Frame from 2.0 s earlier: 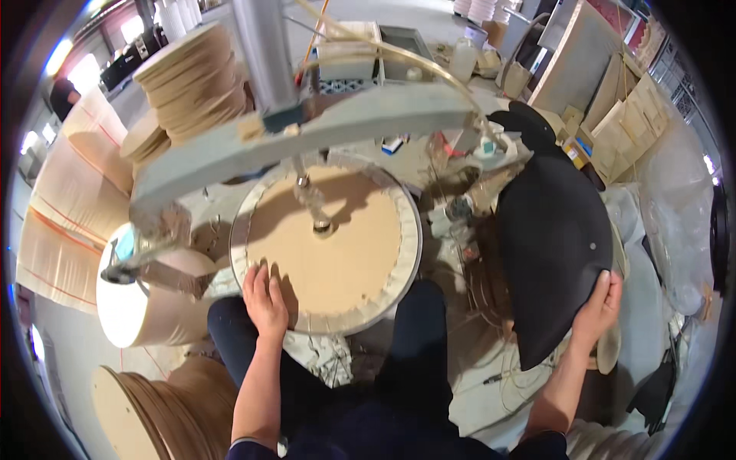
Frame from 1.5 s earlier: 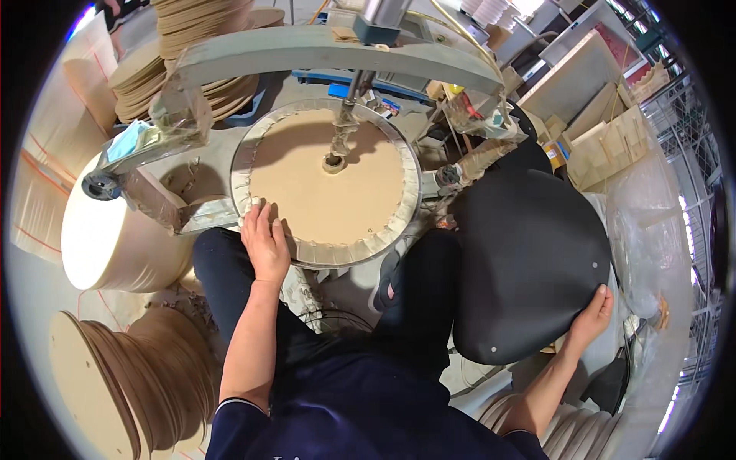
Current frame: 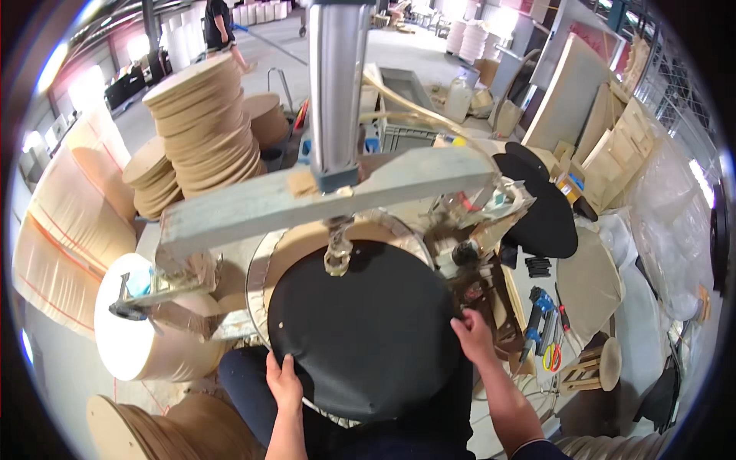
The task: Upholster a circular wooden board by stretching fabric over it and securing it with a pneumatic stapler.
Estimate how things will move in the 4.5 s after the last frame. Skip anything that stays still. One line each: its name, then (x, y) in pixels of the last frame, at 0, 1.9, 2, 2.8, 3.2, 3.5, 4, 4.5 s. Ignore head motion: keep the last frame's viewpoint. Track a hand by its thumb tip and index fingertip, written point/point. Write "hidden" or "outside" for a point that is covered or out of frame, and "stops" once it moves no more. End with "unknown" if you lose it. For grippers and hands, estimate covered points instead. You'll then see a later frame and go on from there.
round black fabric sheet: (365, 330) (350, 304) (350, 304) (346, 288) stops
left hand: (287, 354)/(284, 342) (268, 303)/(265, 307) (268, 303)/(265, 307) (250, 291)/(246, 294) (243, 292)/(241, 297) (241, 290)/(239, 296) (247, 290)/(244, 298) (258, 294)/(254, 302)
right hand: (454, 321)/(464, 313) (437, 275)/(444, 285) (437, 275)/(444, 285) (430, 275)/(436, 282) (426, 278)/(430, 285) (424, 280)/(430, 286) (426, 279)/(433, 286) (435, 275)/(443, 281)

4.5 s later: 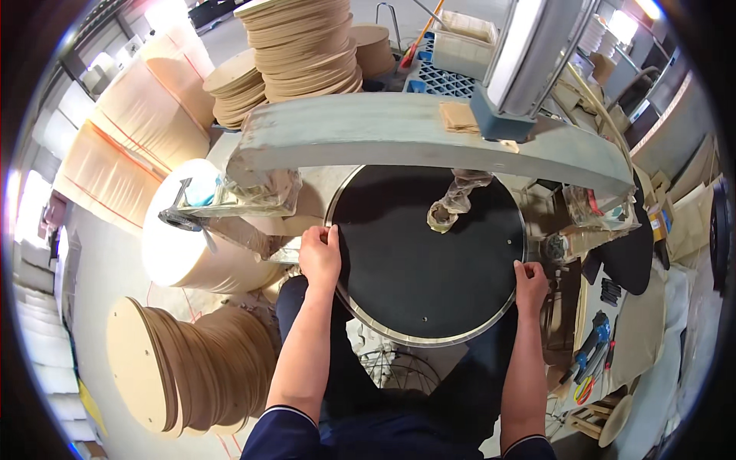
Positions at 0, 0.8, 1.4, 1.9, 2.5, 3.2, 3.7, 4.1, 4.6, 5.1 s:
blue pneumatic stapler: (592, 339) (592, 339) (592, 339) (592, 339) (592, 339) (588, 337) (594, 350) (528, 360) (481, 355) (500, 358)
left hand: (333, 226)/(326, 234) (331, 223)/(322, 230) (407, 339)/(409, 308) (405, 337)/(415, 321) (394, 339)/(405, 322) (404, 337)/(411, 324) (413, 348)/(420, 332) (426, 341)/(438, 324) (432, 346)/(444, 332) (439, 345)/(450, 332)
right hand: (518, 261)/(523, 269) (514, 258)/(520, 266) (510, 256)/(515, 263) (510, 257)/(515, 263) (509, 252)/(512, 260) (579, 334)/(593, 340) (590, 344)/(590, 347) (518, 369)/(517, 372) (464, 365)/(468, 366) (485, 365)/(485, 366)

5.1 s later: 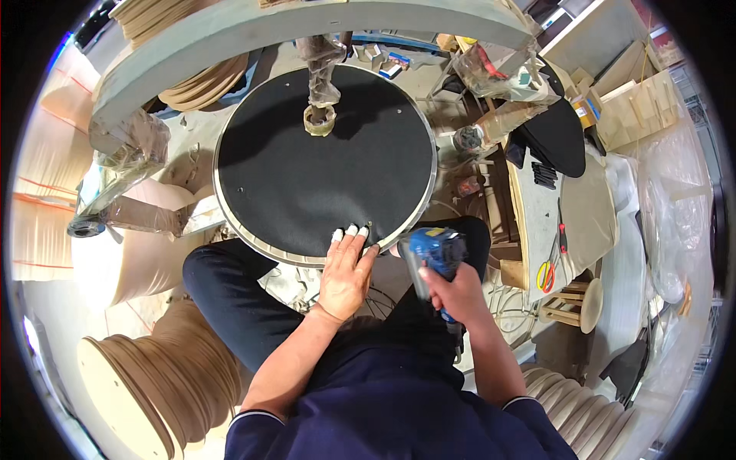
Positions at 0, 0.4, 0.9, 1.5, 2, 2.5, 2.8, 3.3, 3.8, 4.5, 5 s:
blue pneumatic stapler: (436, 260) (482, 262) (485, 271) (462, 272) (462, 277) (463, 276) (460, 276) (446, 279) (406, 269) (397, 271) (453, 271)
left hand: (368, 265)/(373, 247) (415, 246)/(411, 217) (315, 212)/(318, 193) (324, 266)/(323, 250) (334, 264)/(336, 243) (346, 263)/(350, 253) (349, 261)/(352, 251) (346, 266)/(352, 252) (350, 274)/(357, 256) (356, 272)/(363, 257) (308, 256)/(301, 258)
right hand: (423, 273)/(424, 274) (472, 258)/(467, 260) (475, 269)/(472, 269) (449, 279)/(449, 273) (443, 287)/(443, 281) (444, 286)/(445, 291) (442, 289)/(442, 285) (430, 295)/(434, 303) (393, 288)/(404, 294) (390, 289)/(399, 281) (436, 284)/(436, 284)

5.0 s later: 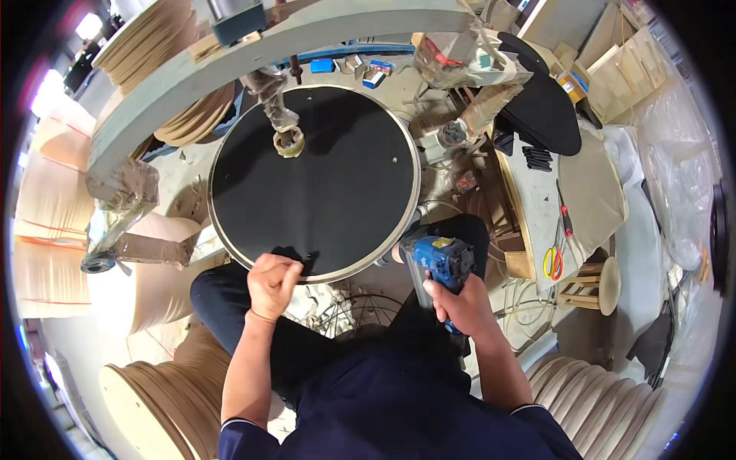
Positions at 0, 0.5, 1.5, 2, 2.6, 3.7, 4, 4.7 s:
blue pneumatic stapler: (439, 269) (434, 278) (410, 284) (389, 271) (416, 270) (435, 274) (434, 275) (424, 276)
left hand: (303, 268)/(297, 271) (344, 263)/(341, 240) (339, 276)/(347, 260) (340, 279)/(347, 260) (345, 276)/(352, 259) (245, 252)/(248, 230) (287, 264)/(287, 254) (334, 269)/(338, 257)
right hand: (428, 284)/(428, 283) (422, 297)/(428, 307) (399, 306)/(403, 295) (379, 292)/(392, 293) (404, 287)/(409, 289) (423, 287)/(425, 281) (418, 289)/(422, 283) (412, 295)/(419, 301)

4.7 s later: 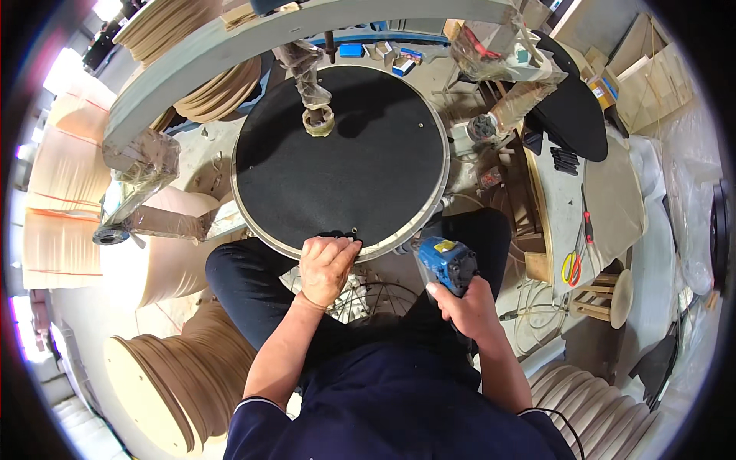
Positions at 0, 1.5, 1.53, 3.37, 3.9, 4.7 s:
blue pneumatic stapler: (445, 269) (444, 246) (444, 242) (449, 240) (437, 242) (416, 250)
left hand: (353, 255)/(359, 243) (329, 256)/(330, 239) (326, 256)/(328, 240) (325, 271)/(334, 253) (334, 271)/(342, 253) (367, 278)/(373, 248)
right hand: (431, 287)/(438, 294) (430, 259)/(440, 269) (429, 256)/(440, 266) (438, 251)/(447, 260) (424, 256)/(435, 261) (404, 268)/(414, 271)

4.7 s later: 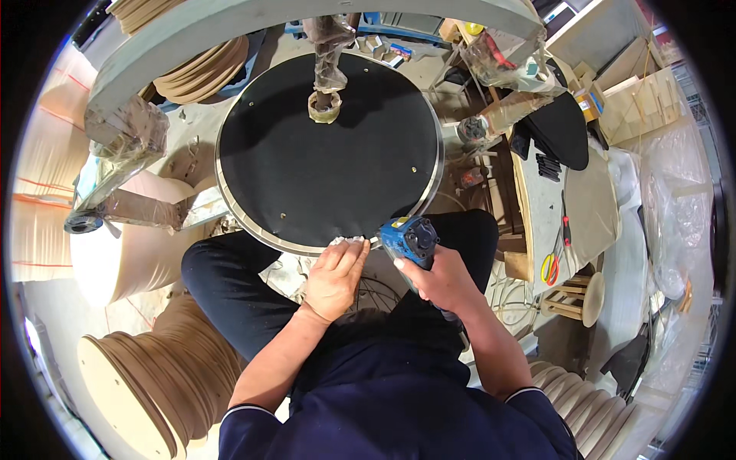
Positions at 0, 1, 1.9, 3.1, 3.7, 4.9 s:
blue pneumatic stapler: (411, 246) (430, 237) (416, 245) (430, 253) (445, 227) (407, 249)
left hand: (358, 273)/(366, 242) (328, 261)/(328, 240) (345, 272)/(355, 250) (321, 265)/(327, 247) (325, 273)/(333, 248) (350, 273)/(356, 245)
right hand: (399, 264)/(406, 267) (419, 251)/(428, 257) (405, 258)/(416, 260) (417, 269)/(425, 278) (434, 235)/(445, 250) (397, 267)/(407, 264)

